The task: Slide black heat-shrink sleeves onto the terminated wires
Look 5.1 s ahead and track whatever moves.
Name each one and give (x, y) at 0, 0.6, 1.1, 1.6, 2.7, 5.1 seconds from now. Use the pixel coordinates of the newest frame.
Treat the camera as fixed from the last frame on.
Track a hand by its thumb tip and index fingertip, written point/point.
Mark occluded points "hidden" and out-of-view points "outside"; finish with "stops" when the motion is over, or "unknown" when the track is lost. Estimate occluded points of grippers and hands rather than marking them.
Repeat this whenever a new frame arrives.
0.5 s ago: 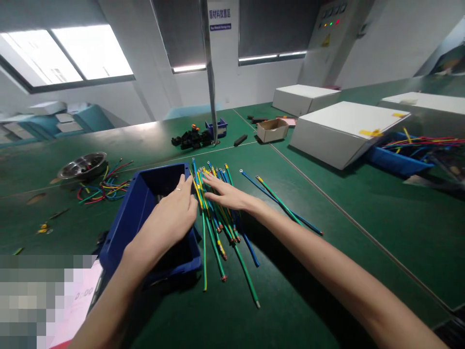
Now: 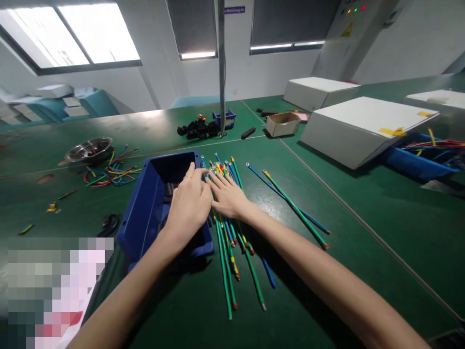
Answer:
left hand: (202, 182)/(208, 173) (205, 187)/(212, 174) (206, 185)/(211, 170) (239, 162)/(231, 159) (220, 174)/(215, 168) unknown
right hand: (206, 198)/(206, 178) (261, 174)/(262, 162) (211, 186)/(218, 171) outside (232, 320)/(224, 304) (206, 167)/(201, 172)

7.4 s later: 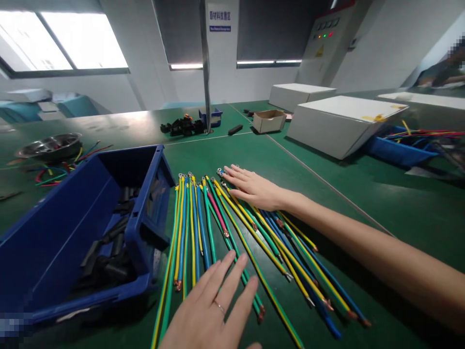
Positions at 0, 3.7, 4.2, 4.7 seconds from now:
bunch of coloured terminated wires: (232, 235) (224, 243) stops
long blue wire with ring terminal: hidden (307, 219) (314, 213) (309, 196)
right hand: (228, 193)/(221, 174) (277, 198)/(269, 193) (288, 195)/(284, 196) (280, 192)/(274, 190)

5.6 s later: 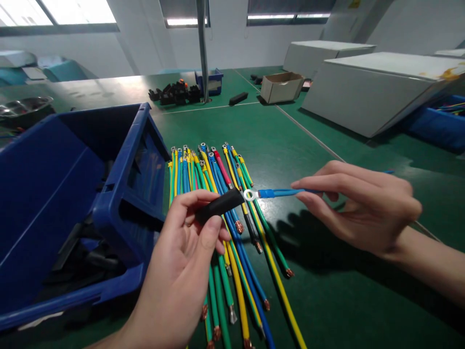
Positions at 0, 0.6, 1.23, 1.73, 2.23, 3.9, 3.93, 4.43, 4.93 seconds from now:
long blue wire with ring terminal: (320, 188) (320, 190) (320, 200) (305, 196) (317, 192) (320, 186) (320, 185) (337, 255) (316, 265)
long black heat-shrink sleeve: (220, 205) (219, 208) (240, 223) (247, 222) (251, 216) (254, 198) (254, 199) (258, 273) (256, 279)
left hand: (222, 213)/(214, 200) (225, 215)/(216, 204) (239, 226)/(240, 217) (245, 229)/(254, 216) (243, 225)/(234, 200) unknown
right hand: (295, 191)/(292, 195) (292, 195)/(287, 198) (283, 211)/(278, 211) (292, 205)/(265, 205) (293, 202)/(273, 206) (287, 192)/(266, 190) (287, 192)/(266, 191) unknown

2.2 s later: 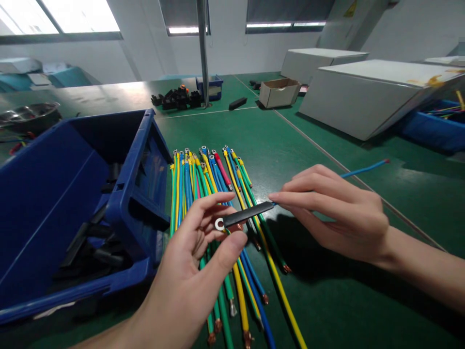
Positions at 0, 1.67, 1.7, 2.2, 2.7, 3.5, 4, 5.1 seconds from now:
long blue wire with ring terminal: (309, 191) (312, 185) (312, 185) (324, 245) (308, 257) (316, 246) (321, 247) (316, 234)
long black heat-shrink sleeve: (248, 213) (252, 198) (252, 199) (255, 264) (253, 271) (248, 264) (259, 255) (250, 253)
right hand: (288, 201)/(269, 204) (283, 192)/(263, 190) (283, 192)/(262, 191) unknown

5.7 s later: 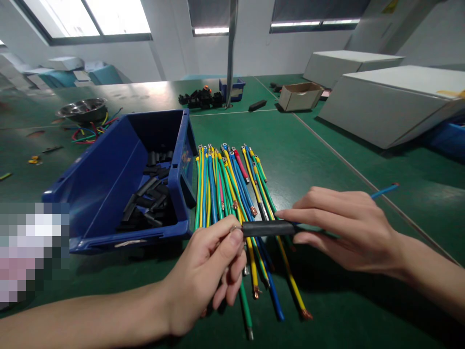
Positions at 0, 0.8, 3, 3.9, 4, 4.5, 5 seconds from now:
long blue wire with ring terminal: (320, 221) (337, 202) (318, 193) (318, 186) stops
long black heat-shrink sleeve: (268, 229) (265, 227) (285, 145) (289, 147) stops
short yellow wire with terminal: hidden hidden (261, 171) (261, 171) (261, 171) (265, 177) (273, 182)
left hand: (245, 228)/(237, 261) (246, 233)/(235, 272) (184, 332)/(205, 315) (286, 286)/(290, 241) (286, 285)/(289, 242) (289, 287)/(284, 245) (290, 281)/(286, 245)
right hand: (292, 234)/(280, 217) (299, 215)/(290, 211) (295, 176)/(286, 163) (283, 192)/(267, 173) (277, 205)/(257, 185) (277, 200)/(260, 185) (279, 201)/(264, 186)

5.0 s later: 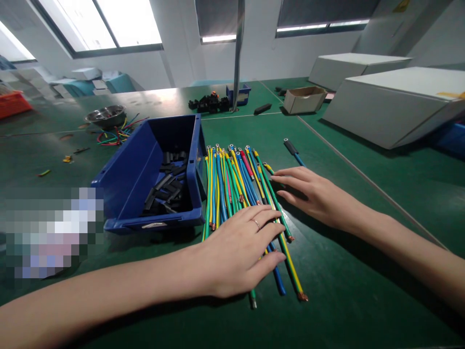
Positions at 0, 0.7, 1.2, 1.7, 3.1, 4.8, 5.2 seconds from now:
short yellow wire with terminal: (275, 177) (287, 182) (295, 184) (293, 184) (286, 208) (286, 210) (294, 192)
left hand: (288, 259)/(287, 233) (280, 252)/(288, 233) (180, 170)/(186, 169) (186, 172)/(186, 177) (255, 211)/(249, 222) (174, 181)/(186, 184) (212, 174)/(213, 169)
right hand: (281, 195)/(268, 183) (291, 186)/(277, 179) (295, 188)/(284, 182) (293, 190)/(286, 182) (290, 212)/(275, 209) (292, 215)/(276, 212) (298, 202)/(282, 196)

